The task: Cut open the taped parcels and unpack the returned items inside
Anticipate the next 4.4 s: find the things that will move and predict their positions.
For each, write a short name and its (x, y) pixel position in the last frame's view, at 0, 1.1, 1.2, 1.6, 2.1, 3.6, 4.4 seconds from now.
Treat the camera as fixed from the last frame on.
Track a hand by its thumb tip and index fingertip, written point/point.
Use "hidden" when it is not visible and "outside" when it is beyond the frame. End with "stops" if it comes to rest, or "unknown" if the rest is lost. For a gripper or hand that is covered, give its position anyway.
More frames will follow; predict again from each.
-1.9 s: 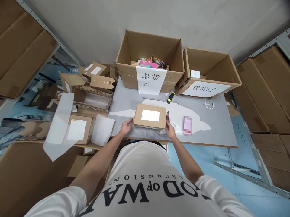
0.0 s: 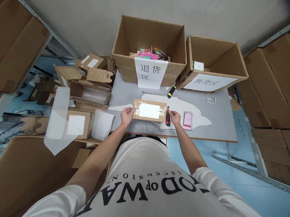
red and black utility knife: (168, 118) (175, 92) (168, 96) (144, 109) (143, 109) (150, 110) (178, 114)
left hand: (135, 110)/(132, 108) (144, 124)/(145, 115) (144, 124)/(145, 115) unknown
right hand: (168, 113)/(169, 112) (176, 102)/(179, 92) unknown

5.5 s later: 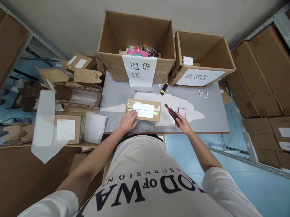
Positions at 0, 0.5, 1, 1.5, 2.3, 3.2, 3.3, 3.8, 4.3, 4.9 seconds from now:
red and black utility knife: (173, 114) (167, 116) (163, 109) (164, 110) (165, 119) (168, 117) (166, 116) (164, 114) (163, 114) (150, 115)
left hand: (137, 121)/(138, 112) (140, 121)/(141, 100) (138, 117)/(138, 97) (138, 117)/(137, 97) (138, 117)/(138, 97) (141, 123)/(140, 109) (141, 124)/(141, 112) (139, 126)/(140, 113) unknown
right hand: (176, 118)/(175, 112) (170, 119)/(170, 114) (167, 111)/(167, 106) (167, 112)/(166, 107) (169, 122)/(168, 116) (171, 122)/(171, 115) (167, 122)/(168, 114) (161, 120)/(163, 114) (162, 120)/(163, 114) (140, 108)/(138, 100)

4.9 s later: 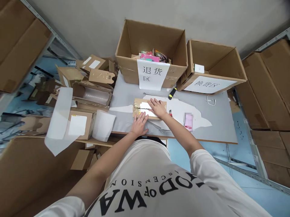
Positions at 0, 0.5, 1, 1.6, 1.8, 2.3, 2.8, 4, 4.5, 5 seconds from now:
left hand: (148, 130)/(148, 115) (148, 130)/(148, 115) (149, 131)/(149, 115) (149, 130)/(149, 115) (145, 124)/(143, 112) (143, 121)/(139, 109) (144, 122)/(139, 109) (144, 122)/(139, 110) (135, 107)/(132, 102) (135, 106)/(137, 106)
right hand: (149, 110)/(148, 102) (149, 104)/(150, 103) (149, 98)/(150, 99) (143, 105)/(139, 100) (138, 104)/(135, 100) (137, 102)/(137, 102) (136, 102)/(138, 102) (138, 102)/(137, 100) (134, 103)/(135, 105) (136, 104)/(137, 105)

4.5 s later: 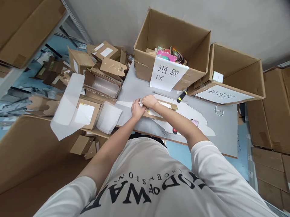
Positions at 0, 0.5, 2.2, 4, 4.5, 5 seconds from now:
small cardboard parcel with white label: (159, 111) (159, 111) (158, 109) (161, 109) (162, 109) (160, 105)
left hand: (144, 105)/(142, 100) (144, 105)/(146, 105) (141, 100)/(143, 97) (147, 108)/(148, 108) (150, 103)/(154, 104) (147, 106)/(151, 104)

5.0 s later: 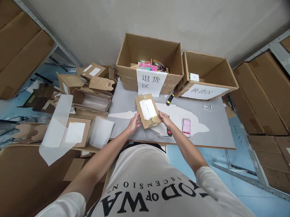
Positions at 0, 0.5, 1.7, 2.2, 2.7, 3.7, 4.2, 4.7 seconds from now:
red and black utility knife: (169, 130) (169, 130) (173, 126) (171, 125) (171, 125) (171, 127) (171, 131) (171, 131)
left hand: (136, 113)/(140, 111) (141, 126)/(143, 120) (152, 119)/(151, 114) (152, 119)/(150, 115) (151, 116)/(148, 116) stops
right hand: (159, 112)/(155, 111) (158, 97)/(151, 106) (172, 130)/(172, 124) (172, 128)/(169, 122) unknown

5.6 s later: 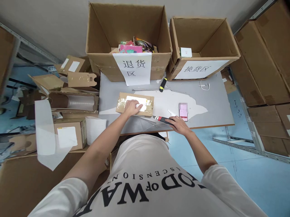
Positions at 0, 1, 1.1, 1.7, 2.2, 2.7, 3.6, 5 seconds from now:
red and black utility knife: (164, 120) (163, 111) (164, 110) (170, 104) (166, 112) (164, 116) (166, 109) (162, 111)
left hand: (142, 105)/(138, 108) (142, 107)/(138, 110) (142, 106)/(137, 110) (142, 106)/(137, 111) (143, 107)/(137, 111) (143, 107)/(137, 110) (134, 106)/(132, 100) (125, 110)/(125, 107)
right hand: (170, 125)/(165, 120) (172, 111)/(163, 110) (171, 111)/(163, 109) (173, 109)/(170, 103) (168, 115)/(166, 109) (167, 119)/(164, 114) (164, 115)/(166, 110) (146, 110)/(143, 109)

